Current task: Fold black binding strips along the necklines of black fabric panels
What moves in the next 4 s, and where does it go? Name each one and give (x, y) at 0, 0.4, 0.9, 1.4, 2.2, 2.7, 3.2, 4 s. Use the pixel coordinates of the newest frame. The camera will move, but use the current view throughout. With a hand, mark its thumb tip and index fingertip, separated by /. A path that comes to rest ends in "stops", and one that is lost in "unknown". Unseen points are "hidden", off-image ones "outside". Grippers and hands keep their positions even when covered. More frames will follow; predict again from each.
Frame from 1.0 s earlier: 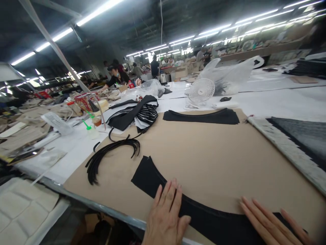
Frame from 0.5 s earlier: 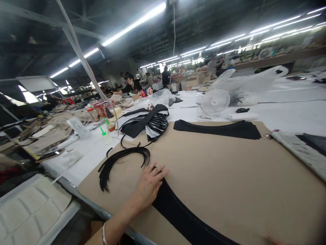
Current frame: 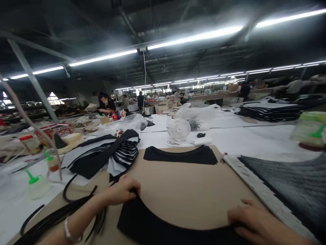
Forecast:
black fabric panel with finished neckline: (178, 237) (179, 159) (176, 158) stops
left hand: (132, 198)/(139, 198) (155, 148)/(154, 146) (171, 163)/(174, 160) outside unknown

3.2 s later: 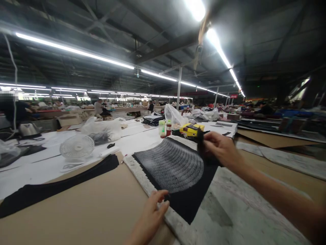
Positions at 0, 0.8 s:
black fabric panel with gray glued neckline: (203, 147) outside
left hand: (165, 202)/(167, 194) outside
right hand: (201, 142)/(201, 143) outside

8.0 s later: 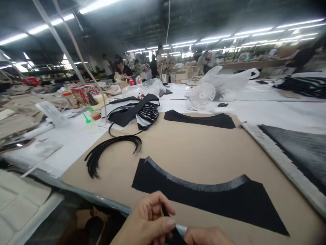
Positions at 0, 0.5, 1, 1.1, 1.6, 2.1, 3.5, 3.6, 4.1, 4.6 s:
narrow black binding strip: (174, 233) (178, 220) (203, 226) (203, 216) (198, 191) (193, 189) (192, 189) (192, 189) (197, 187) (193, 187)
left hand: (176, 217)/(171, 210) (166, 210)/(170, 205) (187, 216)/(189, 228) (188, 205)/(189, 212) (188, 185)/(185, 189) (184, 182)/(181, 186) (184, 182)/(181, 187) (184, 181)/(181, 187) (187, 182)/(193, 185) (191, 199)/(200, 192)

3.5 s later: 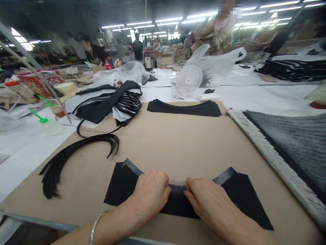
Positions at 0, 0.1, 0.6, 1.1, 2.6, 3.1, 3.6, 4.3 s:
left hand: (168, 187)/(165, 192) (168, 187)/(164, 193) (171, 189)/(178, 190) (176, 208)/(186, 196) unknown
right hand: (189, 189)/(190, 196) (189, 189)/(191, 196) (189, 188)/(193, 191) (203, 192)/(208, 190) (239, 182)/(235, 181) (233, 180)/(235, 176) (235, 180)/(233, 180) (198, 209)/(174, 198)

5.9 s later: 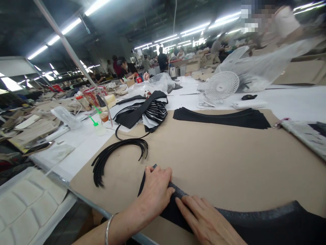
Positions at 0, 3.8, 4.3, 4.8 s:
narrow black binding strip: (214, 216) (182, 199) (180, 197) (175, 194)
left hand: (171, 188)/(171, 183) (154, 170)/(157, 172) (152, 172)/(158, 173) (153, 176)/(161, 178)

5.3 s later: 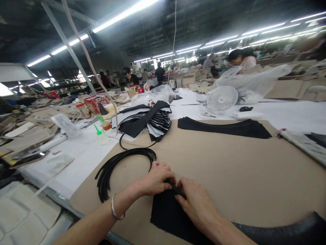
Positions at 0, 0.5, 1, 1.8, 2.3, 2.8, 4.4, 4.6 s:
left hand: (170, 187)/(175, 186) (168, 183)/(173, 189) (163, 184)/(172, 190) (157, 186)/(166, 186) (157, 187)/(167, 185) (158, 189)/(167, 185) (156, 191)/(162, 187) (156, 192)/(162, 187)
right hand: (182, 194)/(178, 191) (182, 195)/(175, 195) (184, 205)/(174, 195) (175, 194)/(168, 184) (179, 188)/(169, 180) (174, 192)/(167, 184) (167, 194)/(162, 181) (168, 193)/(162, 179)

